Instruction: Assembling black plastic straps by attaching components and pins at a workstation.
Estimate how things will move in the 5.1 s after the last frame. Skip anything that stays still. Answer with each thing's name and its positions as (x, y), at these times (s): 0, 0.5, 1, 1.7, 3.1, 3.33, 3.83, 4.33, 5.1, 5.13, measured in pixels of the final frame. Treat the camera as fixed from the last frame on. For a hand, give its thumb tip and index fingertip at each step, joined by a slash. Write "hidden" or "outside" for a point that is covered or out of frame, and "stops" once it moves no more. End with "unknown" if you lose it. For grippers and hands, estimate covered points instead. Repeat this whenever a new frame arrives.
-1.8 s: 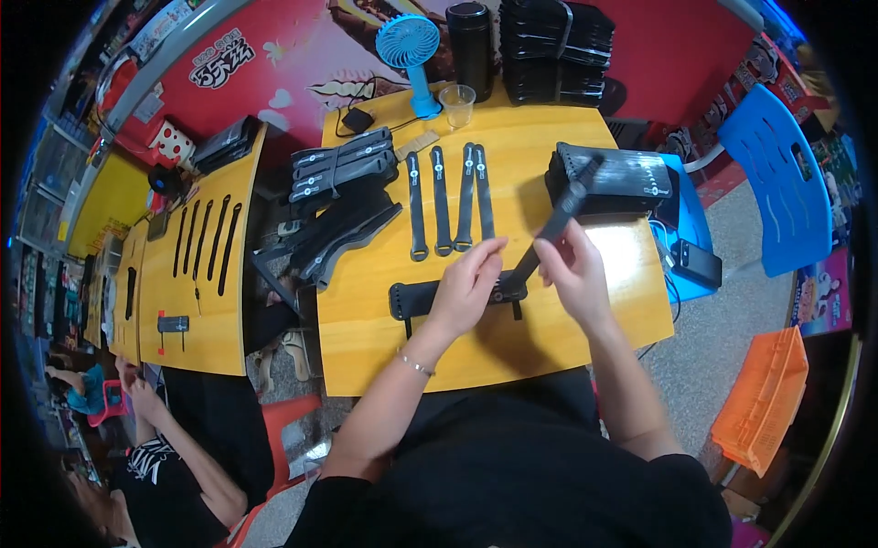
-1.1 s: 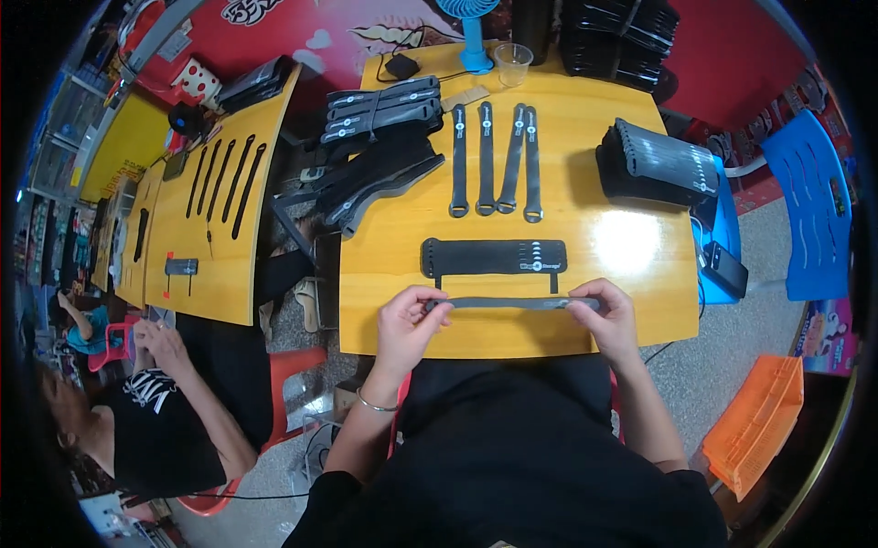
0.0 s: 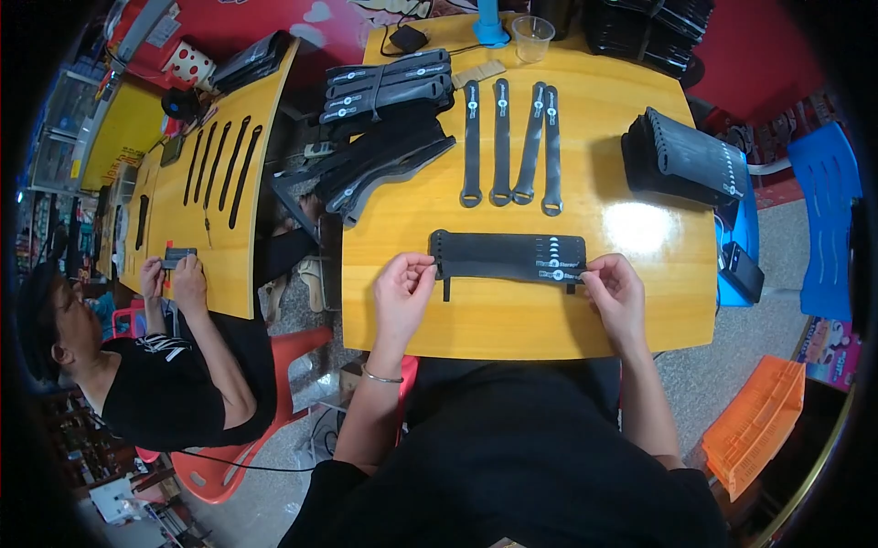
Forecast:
black strap with white logo: (553, 149) (553, 149) (553, 149) (553, 149) (553, 149) (553, 149) (553, 149) (540, 156) (558, 117) (559, 117)
left hand: (437, 266)/(435, 258) (437, 265)/(430, 257) (438, 264)/(432, 258) (438, 264)/(432, 255) (437, 265)/(432, 258) (434, 262)/(425, 253) (532, 311)/(530, 259) (536, 172)/(534, 132) (543, 177)/(528, 137) (543, 177)/(526, 139)
right hand: (588, 272)/(594, 266) (587, 270)/(592, 264) (587, 271)/(593, 265) (584, 267)/(596, 267) (582, 264)/(598, 267) (597, 259)/(608, 262) (583, 285)/(589, 275) (539, 141)/(554, 126) (561, 75)/(548, 84) (562, 74)/(548, 83)

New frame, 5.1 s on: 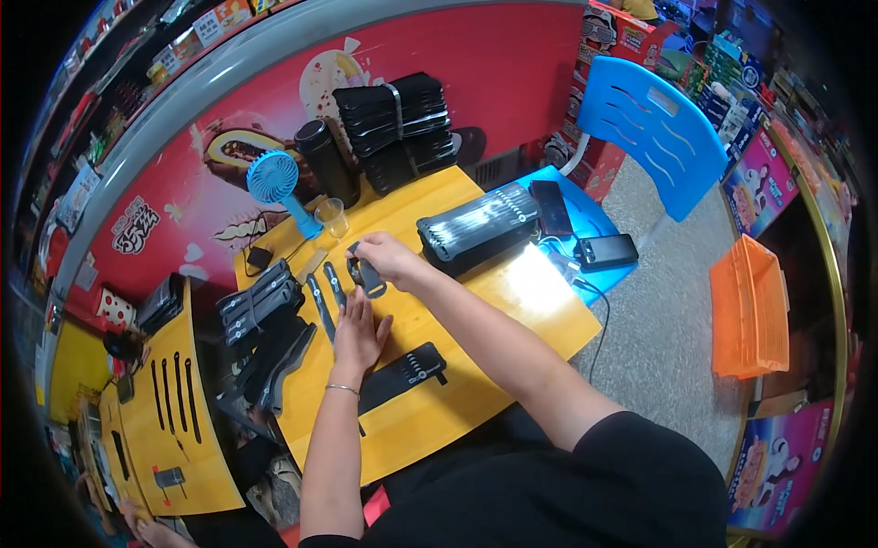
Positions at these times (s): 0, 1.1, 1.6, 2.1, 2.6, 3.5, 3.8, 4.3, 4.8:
black strap with white logo: (368, 273) (491, 362) (451, 409) (423, 411) (405, 401) stops
left hand: (393, 315)/(370, 294) (419, 347)/(424, 324) (416, 440)/(424, 431) (380, 442)/(385, 430) (360, 428)/(360, 417) (358, 420)/(352, 416) stops
right hand: (356, 240)/(353, 251) (485, 367)/(477, 357) (466, 389)/(456, 384) (480, 376)/(466, 374) (466, 367)/(460, 360) (459, 363)/(464, 353) stops

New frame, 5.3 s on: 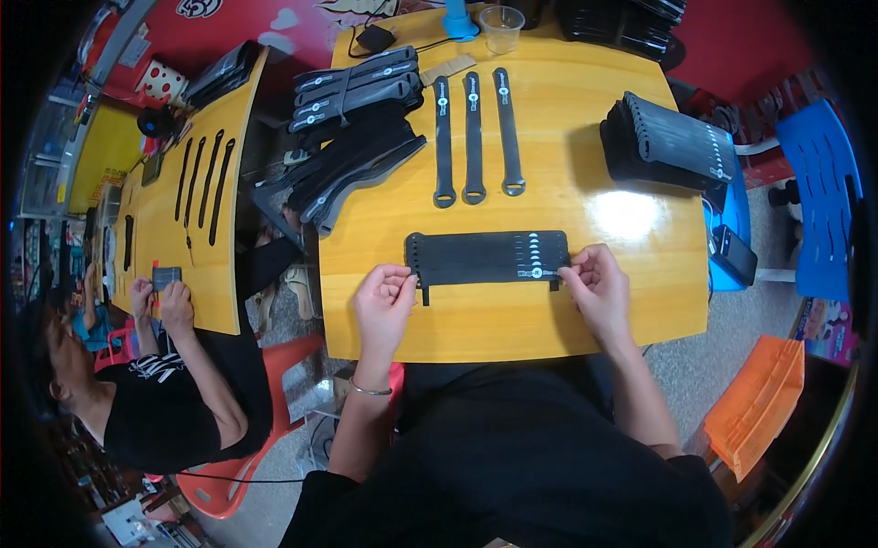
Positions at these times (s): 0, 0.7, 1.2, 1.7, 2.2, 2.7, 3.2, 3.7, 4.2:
black strap with white logo: (490, 275) (494, 274) (495, 272) (495, 275) (494, 275) (454, 295) stops
black strap with white logo: (509, 132) (509, 132) (509, 132) (509, 132) (509, 132) (509, 132) (509, 132) (514, 124) (554, 277)
left hand: (419, 275)/(413, 269) (416, 274)/(411, 270) (417, 273)/(411, 269) (416, 274)/(411, 268) (417, 274)/(411, 268) (486, 309)/(483, 268) (535, 323)/(532, 261) (541, 306)/(545, 255) (515, 309)/(516, 286)
right hand: (567, 267)/(580, 261) (567, 265)/(580, 260) (567, 264)/(580, 259) (565, 266)/(579, 260) (567, 265)/(581, 259) (544, 299)/(542, 275) (577, 244)/(582, 233) (523, 139)/(542, 121) (544, 275)/(556, 260)

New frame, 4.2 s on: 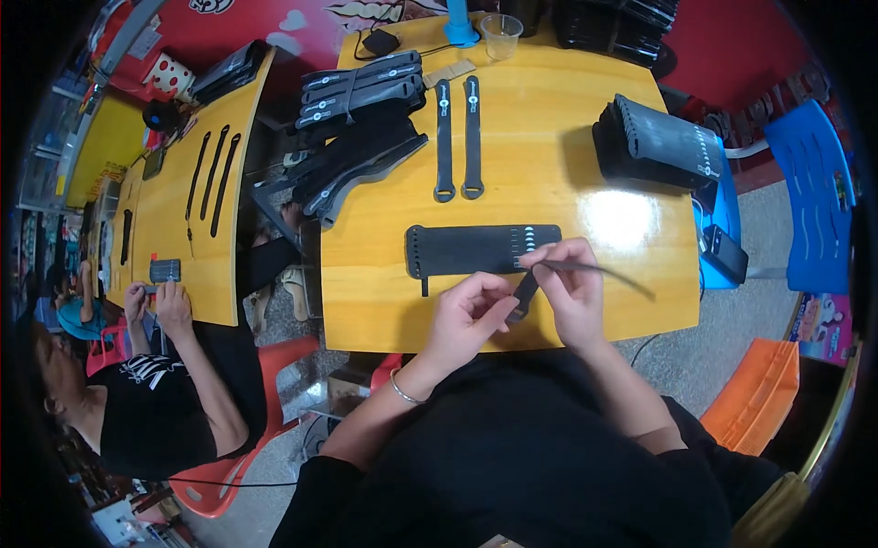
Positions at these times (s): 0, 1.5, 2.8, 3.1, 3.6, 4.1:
black strap with white logo: (551, 264) (489, 273) stops
left hand: (513, 298)/(514, 276) (418, 272)/(414, 266) stops
right hand: (542, 264)/(553, 248) (566, 271)/(570, 265) (562, 267)/(574, 261) stops

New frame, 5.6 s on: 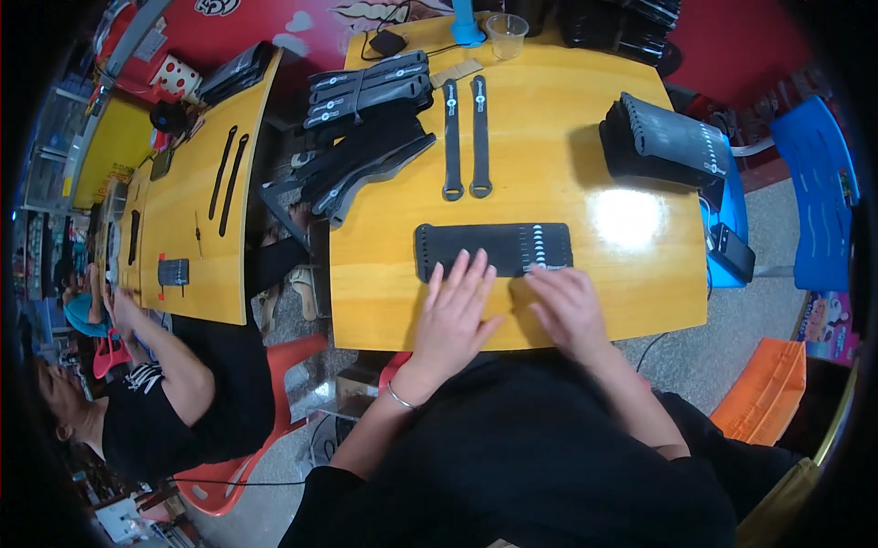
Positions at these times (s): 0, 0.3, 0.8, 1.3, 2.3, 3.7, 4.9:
black strap with white logo: (481, 137) (481, 137) (479, 134) (536, 158) (636, 255) (625, 229) (625, 229)
black strap with white logo: (451, 140) (451, 140) (450, 133) (507, 147) (413, 184) (499, 295) (498, 280)
left hand: (499, 316)/(494, 266) (516, 321)/(509, 266) (491, 217)/(479, 183) (497, 211)/(484, 181) (405, 194)/(408, 207) (431, 302)/(431, 289) (426, 279)/(420, 275)
right hand: (544, 299)/(541, 275) (564, 294)/(564, 278) (484, 150)/(499, 119) (530, 158)/(536, 141) (654, 254)/(641, 267) (582, 287)/(574, 277) (578, 272)/(586, 271)

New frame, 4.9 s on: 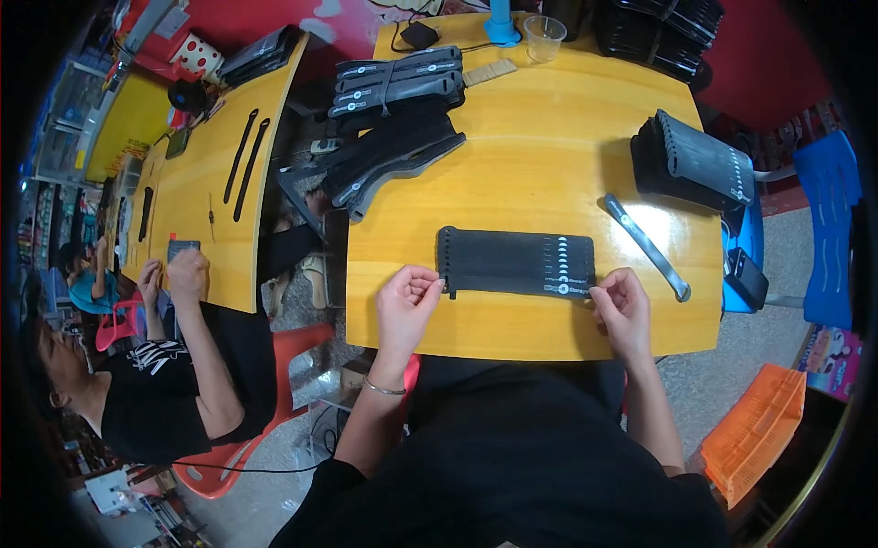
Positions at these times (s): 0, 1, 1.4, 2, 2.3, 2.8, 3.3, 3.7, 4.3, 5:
black strap with white logo: (646, 245) (646, 245) (646, 245) (646, 245) (646, 245) (646, 245) (646, 245) (639, 240) (619, 269) (530, 319)
left hand: (444, 279)/(439, 275) (446, 279)/(439, 275) (445, 278)/(438, 275) (444, 278)/(438, 276) (444, 277)/(438, 274) (443, 279)/(437, 275) (553, 337)/(559, 285) (575, 341)/(581, 278) (588, 325)/(577, 262) (473, 327)/(478, 314)
right hand: (598, 285)/(606, 284) (598, 284)/(607, 283) (595, 283)/(605, 281) (595, 280)/(607, 279) (594, 281)/(606, 281) (591, 281)/(604, 280) (605, 280)/(613, 276) (651, 260)/(662, 242) (619, 275)/(630, 262) (604, 314)/(601, 301)

